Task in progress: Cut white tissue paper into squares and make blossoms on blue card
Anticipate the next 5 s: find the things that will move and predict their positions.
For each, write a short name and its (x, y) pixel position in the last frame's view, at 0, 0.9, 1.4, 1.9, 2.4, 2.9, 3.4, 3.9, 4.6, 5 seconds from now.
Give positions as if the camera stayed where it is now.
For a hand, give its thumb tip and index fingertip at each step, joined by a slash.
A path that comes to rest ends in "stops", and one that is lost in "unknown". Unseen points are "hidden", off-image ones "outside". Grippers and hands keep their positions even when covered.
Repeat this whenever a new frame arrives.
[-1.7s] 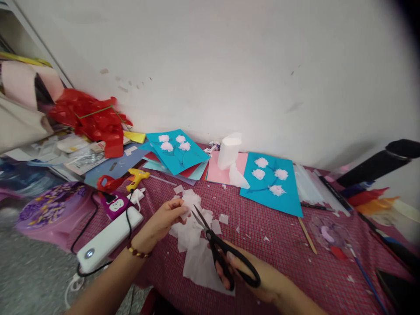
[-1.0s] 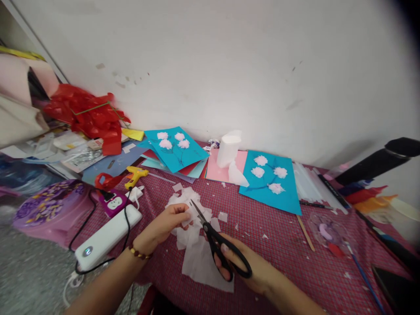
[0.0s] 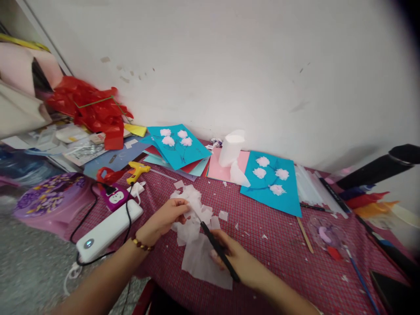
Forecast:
black-handled scissors: (211, 239) (228, 249) (251, 268) (321, 282) outside outside outside hidden hidden hidden
small white tissue piece: (194, 207) (207, 214) (221, 220) (197, 198) hidden hidden hidden hidden hidden hidden
white tissue sheet: (203, 261) (203, 261) (203, 261) (203, 261) (203, 261) (210, 254) (226, 229) (243, 300) outside outside
left hand: (193, 209)/(188, 213) (207, 214)/(206, 210) (227, 232)/(230, 217) (201, 205)/(203, 195) (208, 255)/(212, 252) (224, 245)/(229, 249) (227, 239)/(228, 227) (253, 311)/(271, 277) outside outside
right hand: (207, 253)/(204, 240) (248, 237)/(217, 243) (267, 243)/(221, 251) (318, 263)/(265, 254) (303, 306)/(279, 278) outside/(318, 306) outside/(311, 311) outside/(273, 305) outside outside

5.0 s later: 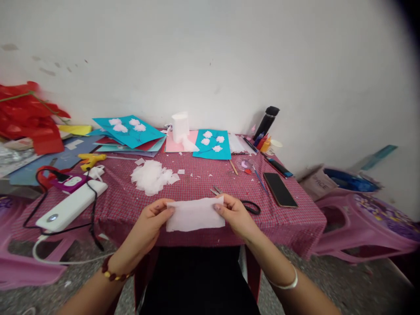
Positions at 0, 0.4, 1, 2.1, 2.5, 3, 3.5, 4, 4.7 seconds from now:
white tissue sheet: (196, 214) (193, 213) (195, 225) (189, 227) (194, 203) (196, 224) (197, 225) (197, 224) (203, 206)
left hand: (177, 209)/(176, 207) (177, 210)/(178, 203) (172, 218)/(169, 219) (171, 218)/(169, 214) (177, 195)/(186, 195) (177, 215)/(181, 214) (182, 206)/(177, 212) (181, 205)/(179, 202) (191, 201)/(194, 200)
right hand: (214, 206)/(213, 206) (213, 206)/(210, 206) (217, 212)/(214, 212) (215, 214)/(209, 206) (219, 195)/(213, 194) (213, 209)/(212, 213) (209, 201)/(215, 208) (212, 202)/(212, 204) (212, 193)/(211, 196)

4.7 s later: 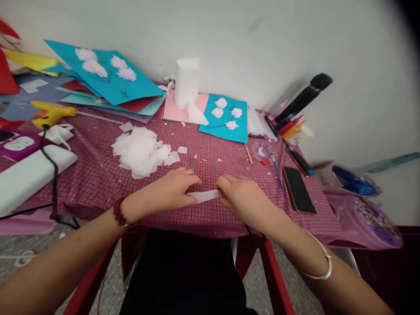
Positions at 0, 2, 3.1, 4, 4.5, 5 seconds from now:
black-handled scissors: hidden (213, 208) hidden hidden hidden (208, 227)
white tissue sheet: (205, 196) (157, 177) (148, 199) (153, 212) (170, 218) (169, 217)
left hand: (192, 195)/(197, 194) (155, 169)/(152, 169) (161, 204)/(162, 183) (138, 192)/(163, 192) (159, 205)/(174, 210) (164, 208)/(171, 218)
right hand: (223, 190)/(220, 193) (238, 241)/(210, 222) unknown

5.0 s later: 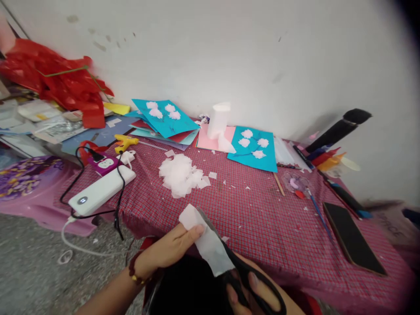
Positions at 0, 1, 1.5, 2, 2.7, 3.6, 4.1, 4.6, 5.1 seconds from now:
black-handled scissors: (235, 262) (218, 226) (224, 200) (220, 194) (216, 190) (219, 189) (216, 191) (217, 193) (254, 218)
white tissue sheet: (206, 240) (196, 216) (177, 177) (184, 185) (184, 185) (184, 180) (183, 186) (184, 186) (182, 190)
left hand: (203, 229)/(206, 241) (201, 214)/(203, 227) (183, 180)/(187, 181) (192, 182)/(193, 187) (192, 180)/(191, 187) (191, 179)/(193, 178) (190, 183)/(190, 188) (192, 180)/(189, 186) (191, 182)/(191, 180)
right hand: (249, 273)/(222, 273) (233, 238)/(214, 250) (235, 226)/(223, 198) (229, 213)/(217, 187) (219, 207)/(210, 190) (238, 196)/(221, 205) (233, 198)/(217, 209) (229, 201)/(216, 208) (267, 229)/(253, 209)

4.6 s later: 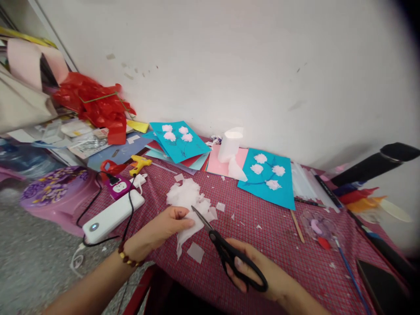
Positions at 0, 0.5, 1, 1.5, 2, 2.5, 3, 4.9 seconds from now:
black-handled scissors: (222, 246) (265, 270) (275, 268) (275, 268) (275, 268) (275, 268) (275, 268) (260, 286)
white tissue sheet: (188, 228) (186, 232) (204, 242) (219, 238) (243, 227) (248, 221) (249, 219) (180, 235)
left hand: (197, 224)/(194, 228) (196, 224)/(196, 219) (207, 243)/(213, 216) (232, 228)/(236, 207) (255, 208)/(248, 211) (257, 206)/(249, 208) (255, 200)/(250, 209) (183, 241)/(190, 222)
right hand: (234, 261)/(221, 260) (281, 289)/(264, 257) (231, 247)/(224, 235) (233, 219)/(229, 222) (257, 213)/(254, 214) (258, 210)/(255, 211) (263, 209)/(264, 213) outside/(258, 274)

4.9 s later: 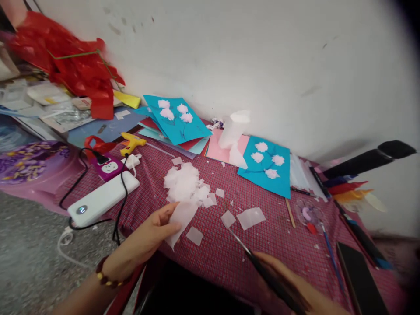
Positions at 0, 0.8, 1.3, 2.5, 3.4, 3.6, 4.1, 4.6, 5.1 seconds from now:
black-handled scissors: (260, 268) (208, 218) (217, 217) (219, 209) (219, 221) (219, 221) (215, 213) (225, 209) (250, 238)
white tissue sheet: (181, 220) (178, 203) (181, 187) (185, 184) (190, 200) (190, 200) (190, 192) hidden hidden
left hand: (185, 227)/(191, 208) (183, 207)/(189, 189) (182, 188)/(178, 187) (184, 183)/(179, 184) (189, 203)/(190, 206) (189, 202)/(188, 205) (191, 192)/(187, 194) (183, 183)/(189, 173) (195, 234)/(196, 236)
right hand: (280, 306)/(256, 256) (223, 233)/(203, 218) (233, 228)/(211, 218) (229, 220)/(212, 216) (228, 234)/(210, 222) (226, 235)/(209, 219) (215, 224)/(207, 212) (241, 212)/(219, 217) (268, 248)/(239, 245)

